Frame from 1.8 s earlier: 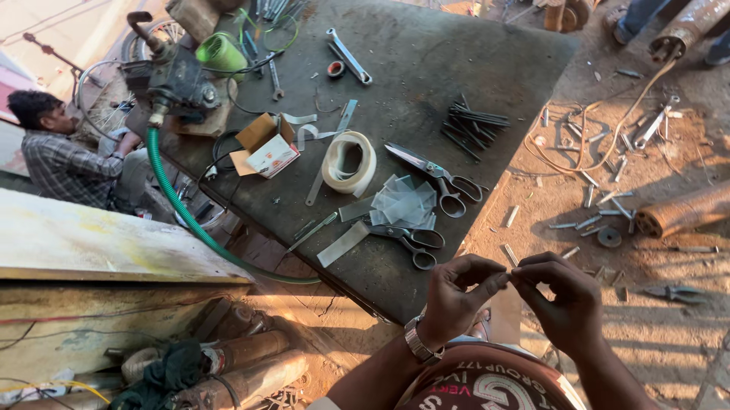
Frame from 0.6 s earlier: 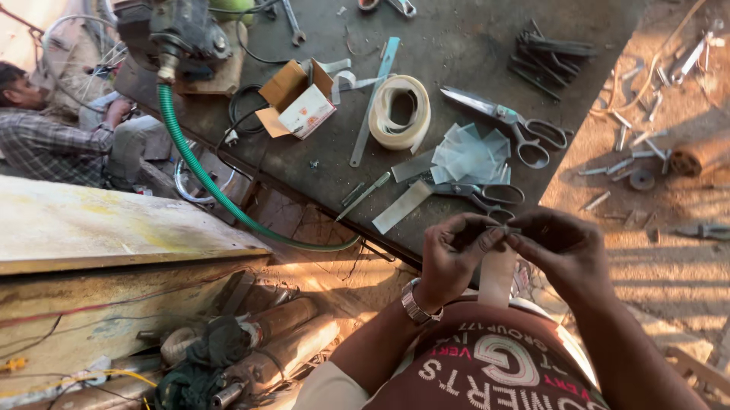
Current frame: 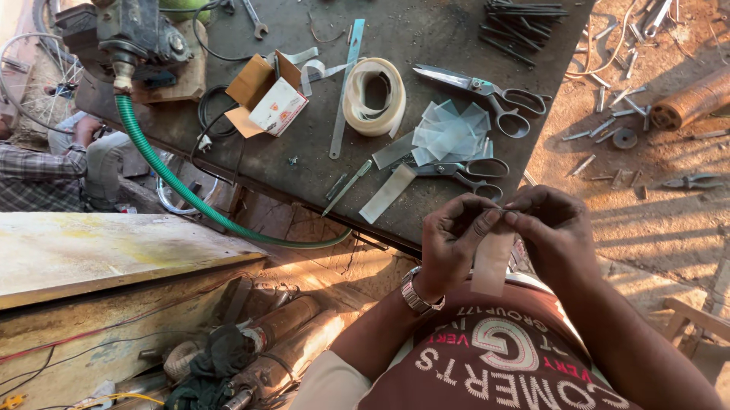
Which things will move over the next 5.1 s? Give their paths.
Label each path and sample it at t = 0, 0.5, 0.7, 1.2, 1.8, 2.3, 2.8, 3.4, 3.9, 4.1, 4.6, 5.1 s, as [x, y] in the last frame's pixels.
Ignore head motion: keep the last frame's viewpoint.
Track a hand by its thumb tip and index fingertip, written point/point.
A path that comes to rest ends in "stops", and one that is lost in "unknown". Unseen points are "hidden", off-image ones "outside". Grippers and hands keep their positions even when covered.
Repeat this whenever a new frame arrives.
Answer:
translucent plastic strip: [492, 260] [491, 264] [492, 259] [495, 254] [496, 266] [491, 264] [492, 264] [497, 261] [496, 267] [489, 260] [506, 264] [498, 252]
left hand: [494, 214]/[497, 208] [498, 219]/[498, 211] [495, 218]/[497, 209] [496, 217]/[499, 209] [502, 224]/[503, 210] [498, 221]/[501, 214] [487, 211]/[501, 213] [499, 222]/[500, 210] [499, 237]/[495, 221] [477, 213]/[477, 208] [505, 220]/[505, 211] [508, 224]/[506, 215]
right hand: [513, 219]/[514, 210] [514, 222]/[517, 213] [514, 225]/[516, 213] [513, 222]/[515, 215] [521, 219]/[522, 217] [514, 224]/[517, 224] [517, 225]/[517, 222] [512, 224]/[515, 222] [505, 236]/[509, 232] [505, 237]/[510, 236] [525, 219]/[524, 216] [518, 227]/[517, 220]

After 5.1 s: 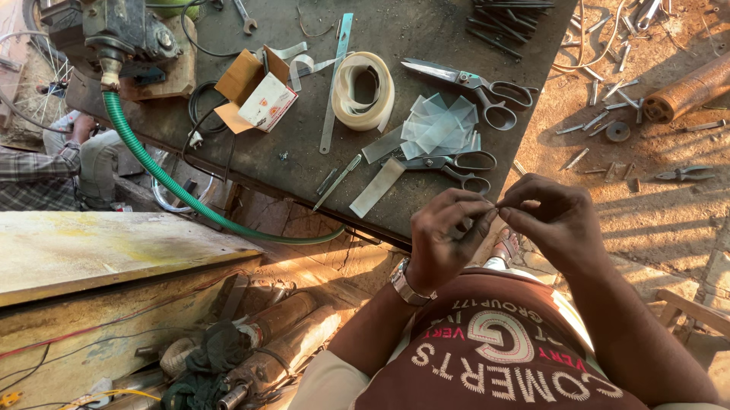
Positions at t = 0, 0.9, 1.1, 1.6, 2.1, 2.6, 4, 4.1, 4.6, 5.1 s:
translucent plastic strip: [484, 241] [481, 236] [484, 242] [460, 213] [445, 121] stops
translucent plastic strip: [378, 188] [378, 188] [378, 188] [378, 188] [375, 184] [371, 184] [489, 224] [497, 225] [511, 217] [516, 225]
left hand: [492, 213]/[490, 205] [472, 203]/[475, 201] [477, 208]/[479, 201] [391, 198]/[386, 196] [371, 214]/[362, 198] [364, 217]/[358, 199] [478, 200]/[474, 187] [483, 199]/[480, 187] [491, 201]/[490, 192] [495, 203]/[493, 194]
right hand: [503, 216]/[503, 209] [499, 211]/[495, 199] [494, 212]/[493, 205] [483, 186]/[482, 180] [428, 164]/[434, 157] [403, 175]/[407, 172] [494, 201]/[494, 195] [497, 201]/[498, 195] [504, 204]/[501, 193] [505, 202]/[503, 194]

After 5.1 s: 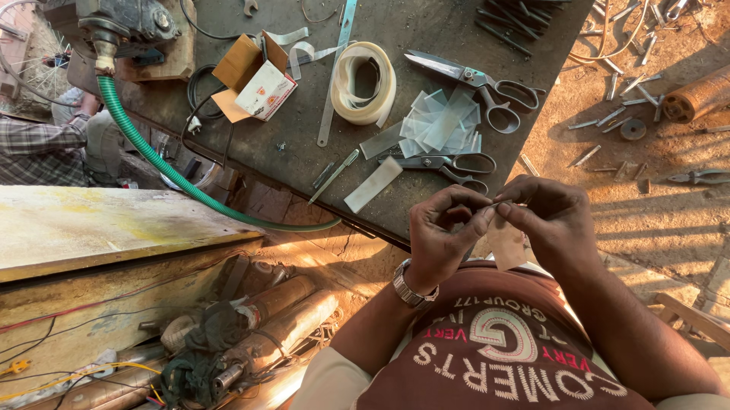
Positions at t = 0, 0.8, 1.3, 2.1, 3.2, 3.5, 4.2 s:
translucent plastic strip: [506, 241] [504, 254] [497, 254] [484, 250] [483, 245] [476, 252] [484, 244]
left hand: [488, 213]/[487, 204] [488, 211]/[487, 205] [490, 217]/[486, 211] [475, 211]/[476, 205] [489, 218]/[485, 210] [472, 214]/[473, 209] [486, 225]/[485, 217]
right hand: [500, 212]/[499, 203] [507, 206]/[499, 203] [499, 218]/[498, 206] [523, 203]/[520, 191] [508, 213]/[513, 208] [518, 213]/[517, 204] [495, 225]/[499, 217]

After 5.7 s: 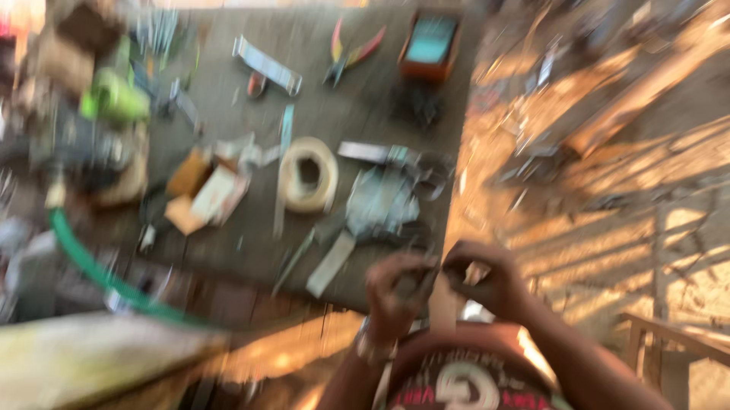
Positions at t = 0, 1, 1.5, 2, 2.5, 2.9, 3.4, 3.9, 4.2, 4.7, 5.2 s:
translucent plastic strip: [443, 303] [447, 304] [449, 305] [440, 286] [430, 291] [404, 252] [433, 298] [445, 294] [441, 298] [436, 298] [444, 306]
left hand: [436, 271]/[435, 260] [414, 257]/[418, 251] [436, 279]/[432, 269] [414, 260]/[412, 253] [427, 268]/[429, 261] [384, 252]/[383, 248] [424, 260]/[426, 249] [427, 262]/[426, 253] [427, 265]/[427, 256] stops
right hand: [446, 277]/[446, 267] [441, 268]/[445, 265] [441, 278]/[444, 268] [452, 253]/[450, 249] [443, 270]/[435, 260] [454, 251]/[451, 247] [437, 262]/[430, 249] [439, 267]/[439, 258] [436, 268]/[431, 255] [435, 268]/[430, 259] [440, 272]/[433, 261]

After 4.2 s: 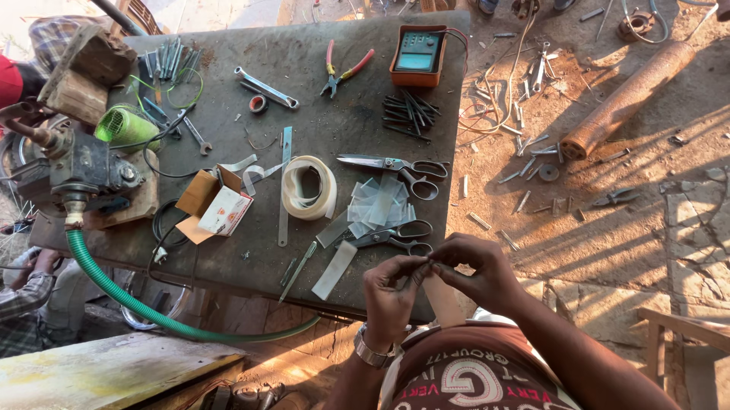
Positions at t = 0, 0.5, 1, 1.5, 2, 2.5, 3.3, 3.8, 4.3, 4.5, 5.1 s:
left hand: [428, 268]/[427, 259] [427, 270]/[426, 260] [429, 271]/[428, 264] [440, 271]/[441, 264] [444, 272]/[445, 269] [446, 269]/[444, 263] [440, 268]/[439, 262] [441, 269]/[438, 263] [443, 273]/[440, 268] [445, 273]/[440, 270] [429, 274]/[427, 270]
right hand: [437, 270]/[431, 258] [436, 271]/[431, 263] [441, 275]/[433, 264] [461, 272]/[458, 261] [463, 272]/[461, 266] [460, 268]/[460, 262] [460, 263]/[456, 261] [456, 269]/[453, 262] [458, 271]/[457, 266] [458, 275]/[456, 266] [472, 258]/[472, 256]

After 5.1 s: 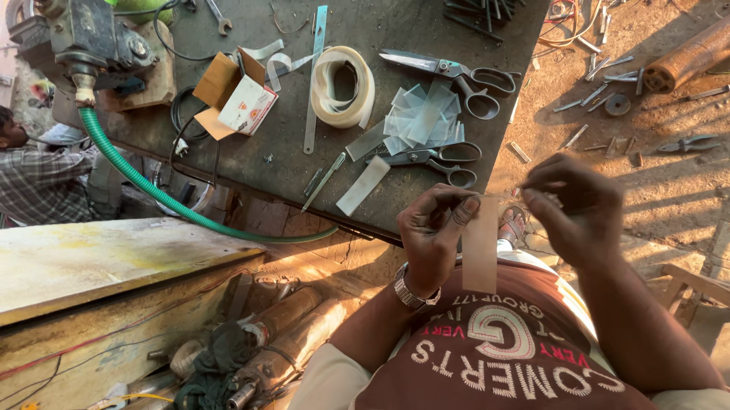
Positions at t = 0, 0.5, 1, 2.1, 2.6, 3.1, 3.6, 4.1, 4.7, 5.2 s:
translucent plastic strip: [479, 245] [486, 237] [481, 242] [498, 244] [492, 234] [461, 217] [460, 228] [440, 223] [397, 226] [378, 235]
left hand: [473, 204]/[471, 198] [483, 204]/[481, 195] [484, 202]/[482, 196] [478, 206]/[479, 195] [499, 200]/[495, 194] [460, 191]/[456, 189] [445, 196]/[448, 187] [431, 206]/[431, 187] [394, 198]/[395, 192] [382, 211]/[383, 201]
right hand: [525, 192]/[526, 190] [503, 203]/[503, 199] [490, 208]/[492, 201] [524, 204]/[523, 196] [510, 205]/[510, 197] [536, 158]/[537, 159] [487, 189]/[482, 183] [471, 198]/[464, 181] [412, 197]/[408, 182] [395, 209]/[393, 196]

